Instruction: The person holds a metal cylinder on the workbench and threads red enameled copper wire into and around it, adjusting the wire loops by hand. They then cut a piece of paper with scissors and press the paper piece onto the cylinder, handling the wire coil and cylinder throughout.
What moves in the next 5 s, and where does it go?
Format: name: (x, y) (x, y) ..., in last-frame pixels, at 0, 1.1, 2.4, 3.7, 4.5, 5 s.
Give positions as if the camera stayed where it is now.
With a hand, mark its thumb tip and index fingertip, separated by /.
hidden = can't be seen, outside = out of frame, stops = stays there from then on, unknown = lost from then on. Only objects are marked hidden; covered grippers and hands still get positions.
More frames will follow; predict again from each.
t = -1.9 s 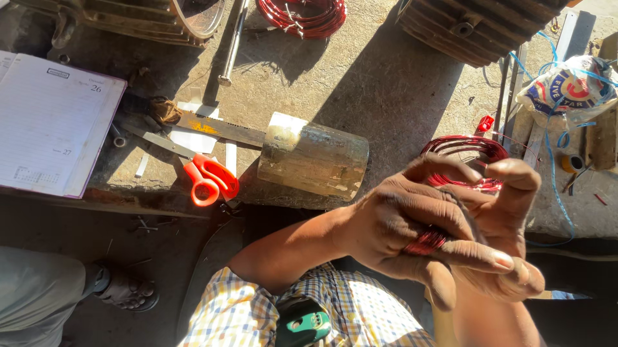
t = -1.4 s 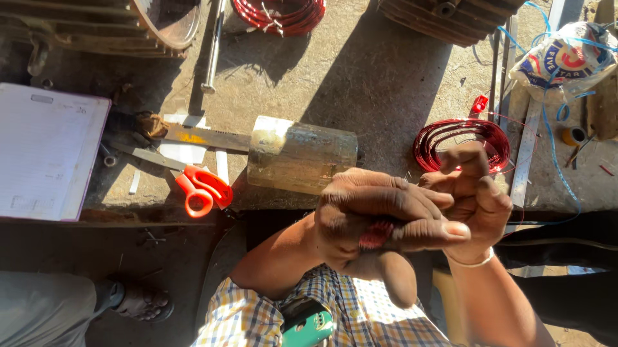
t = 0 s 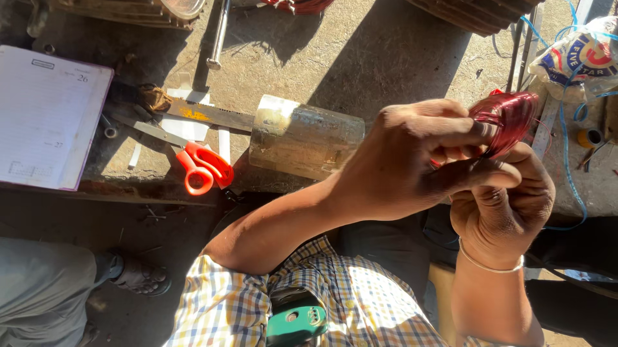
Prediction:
small tied red copper wire coil: (504, 120) (503, 139) (486, 204) (407, 195) (396, 184) (389, 171)
metal cylinder: (306, 138) (306, 138) (306, 138) (306, 138) (302, 108) (302, 109)
left hand: (495, 178)/(495, 137) (498, 185)/(501, 153) (333, 196)/(327, 186) (303, 152)/(317, 138) (328, 158)/(333, 148) (323, 157)/(333, 144)
right hand: (488, 176)/(488, 154) (457, 175)/(453, 163) (442, 202)/(447, 193) (410, 217)/(387, 203) (392, 207)/(370, 194) (377, 198)/(355, 180)

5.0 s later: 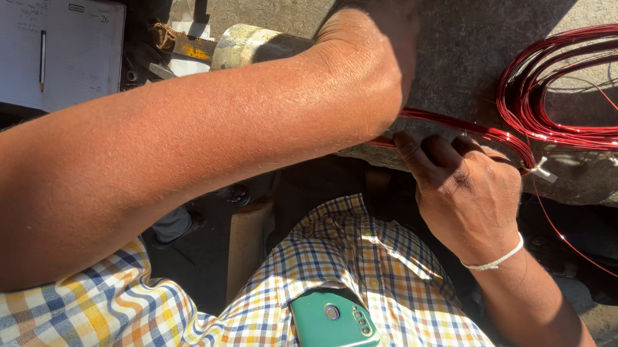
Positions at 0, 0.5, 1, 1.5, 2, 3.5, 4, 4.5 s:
small tied red copper wire coil: (452, 129) (431, 116) (423, 118) (427, 132) (436, 139) (440, 149) (425, 140) (426, 138)
metal cylinder: (275, 50) (278, 78) (291, 88) (281, 74) (264, 46) (278, 32) (269, 19) (263, 22)
left hand: (358, 104)/(377, 86) (349, 99)/(364, 80) (353, 90)/(366, 80) (360, 114)/(362, 93) (357, 139)/(361, 116) (366, 124)/(372, 103) (371, 117)/(375, 98) (375, 108)/(378, 93)
right hand: (428, 163)/(398, 136) (395, 153)/(376, 121) (364, 148)/(354, 125) (353, 162)/(347, 148) (341, 161)/(357, 151) (335, 159)/(349, 140) (338, 158)/(339, 150) (341, 150)/(343, 140)

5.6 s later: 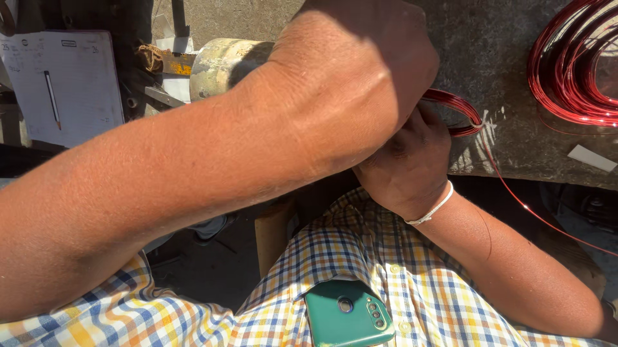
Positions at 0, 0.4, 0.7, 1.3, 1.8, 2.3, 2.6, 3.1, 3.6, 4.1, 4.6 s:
small tied red copper wire coil: (452, 106) (425, 103) (431, 101) (428, 108) (430, 119) (437, 111) (434, 109) (426, 117) (422, 114) (420, 117) (402, 113)
metal cylinder: (246, 69) (283, 106) (294, 105) (292, 110) (301, 118) (311, 114) (308, 110) (300, 121) (297, 114) (296, 113) (291, 116)
left hand: (403, 74)/(402, 60) (202, 65)/(206, 55) (241, 113)/(263, 77) (256, 118)/(244, 71) (264, 137)/(249, 85) (275, 127)/(257, 80) (270, 123)/(253, 82) (265, 134)/(251, 92) (256, 124)/(240, 92) (257, 114)/(255, 82) (255, 118)/(252, 88)
right hand: (352, 140)/(358, 124) (367, 143)/(354, 117) (369, 137)/(359, 119) (369, 147)/(356, 126) (370, 154)/(361, 137) (385, 148)/(372, 134) (382, 148)/(366, 129) (376, 155)/(362, 137) (369, 145)/(354, 122) (371, 159)/(357, 144) (369, 145)/(366, 132)

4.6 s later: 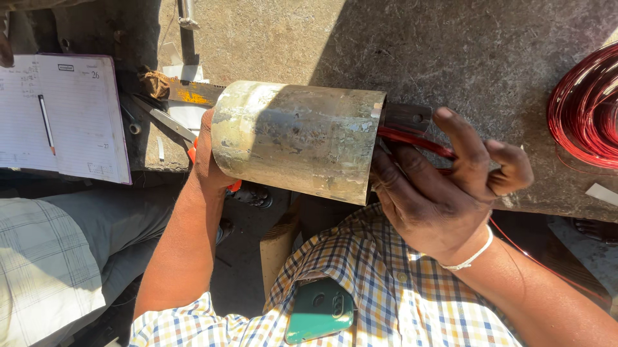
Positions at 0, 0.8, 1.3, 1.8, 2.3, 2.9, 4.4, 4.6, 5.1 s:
small tied red copper wire coil: (413, 141) (390, 126) (387, 129) (388, 125) (385, 149) (381, 142) (398, 135) (357, 128) (262, 113)
metal cylinder: (297, 140) (301, 135) (299, 139) (295, 144) (296, 143) (295, 141) (317, 131) (342, 110) (374, 96)
red-handled scissors: (193, 145) (193, 145) (193, 145) (193, 145) (193, 145) (193, 145) (193, 145) (193, 145) (221, 138)
left hand: (259, 140)/(255, 108) (266, 149)/(257, 107) (266, 150)/(256, 103) (250, 148)/(237, 118) (246, 155)/(248, 125) (244, 149)/(238, 114) (274, 134)/(273, 95) (228, 109)/(234, 90) (256, 131)/(224, 116)
right hand: (380, 171)/(377, 158) (375, 163)/(367, 150) (377, 175)/(369, 158) (387, 170)/(367, 149) (383, 194)/(361, 170) (391, 181)/(360, 162) (395, 165)/(381, 157) (447, 151)/(425, 141) (410, 160)/(406, 142)

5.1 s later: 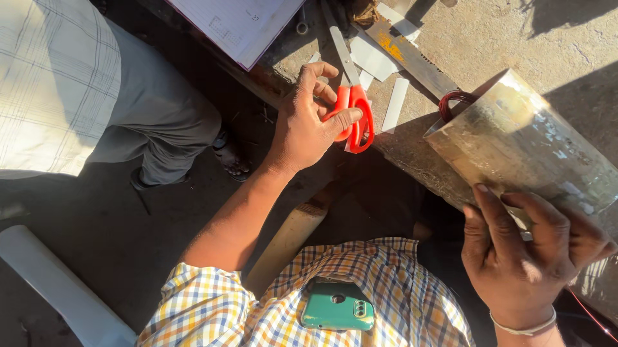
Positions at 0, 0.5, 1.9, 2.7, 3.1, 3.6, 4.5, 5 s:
red-handled scissors: (351, 94) (370, 128) hidden hidden (513, 309) (552, 293) outside outside
square white paper piece: (375, 58) (375, 58) (375, 58) (375, 58) (375, 58) (375, 58) (375, 58) (349, 79)
narrow white paper strip: (395, 105) (395, 105) (395, 105) (395, 105) (395, 105) (336, 106) hidden hidden
left hand: (356, 111)/(334, 77) (381, 150)/(373, 139) (371, 169)/(374, 165) (368, 160)/(370, 155) (412, 157)/(413, 109) (354, 109)/(364, 86) (325, 80)/(351, 71) (317, 95)/(347, 71)
right hand: (474, 218)/(484, 203) (414, 208)/(421, 163) unknown

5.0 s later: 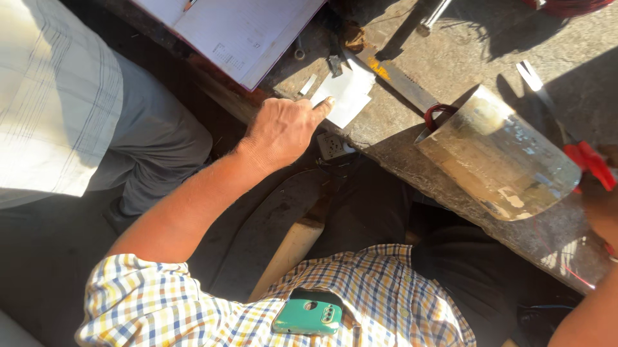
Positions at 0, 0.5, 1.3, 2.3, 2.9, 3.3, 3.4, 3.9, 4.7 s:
red-handled scissors: (570, 145) (540, 121) (540, 121) (540, 121) hidden hidden hidden hidden (569, 133)
square white paper piece: (342, 98) (335, 117) (375, 185) (378, 184) (374, 179) (374, 180) (374, 180) (369, 178) (353, 157)
narrow white paper strip: hidden (298, 156) (328, 180) hidden hidden hidden hidden hidden hidden
left hand: (305, 116)/(331, 94) (316, 126)/(317, 117) (338, 170)/(343, 133) (360, 188)/(358, 179) (362, 189)/(358, 183) (363, 192)/(358, 184) (363, 192)/(358, 184) (371, 201)/(371, 183) (367, 174)/(371, 170)
right hand: (582, 175)/(588, 159) (526, 236)/(522, 200) (391, 202)/(384, 194) (387, 195)/(391, 179) (393, 196)/(390, 185) (394, 194)/(390, 183) (394, 195)/(391, 182) (396, 197)/(393, 183) (574, 173)/(589, 163)

